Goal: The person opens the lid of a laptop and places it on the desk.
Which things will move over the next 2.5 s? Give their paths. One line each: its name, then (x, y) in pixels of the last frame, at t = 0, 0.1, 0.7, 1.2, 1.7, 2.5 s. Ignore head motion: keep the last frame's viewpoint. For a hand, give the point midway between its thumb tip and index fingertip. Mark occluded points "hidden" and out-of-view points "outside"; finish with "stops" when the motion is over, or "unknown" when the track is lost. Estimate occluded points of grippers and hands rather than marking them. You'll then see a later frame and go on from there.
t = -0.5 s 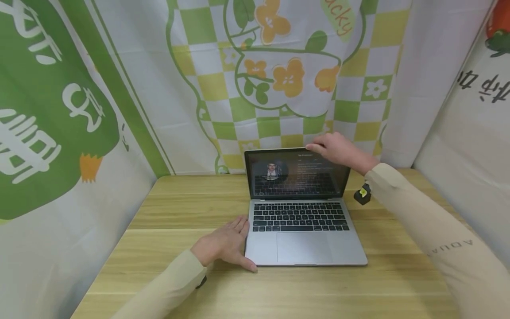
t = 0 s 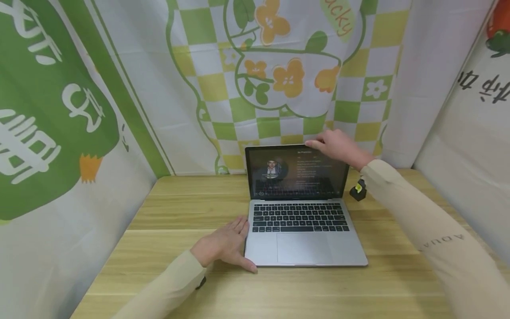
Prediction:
right hand: (299, 146) (300, 146) (307, 143) (308, 141) stops

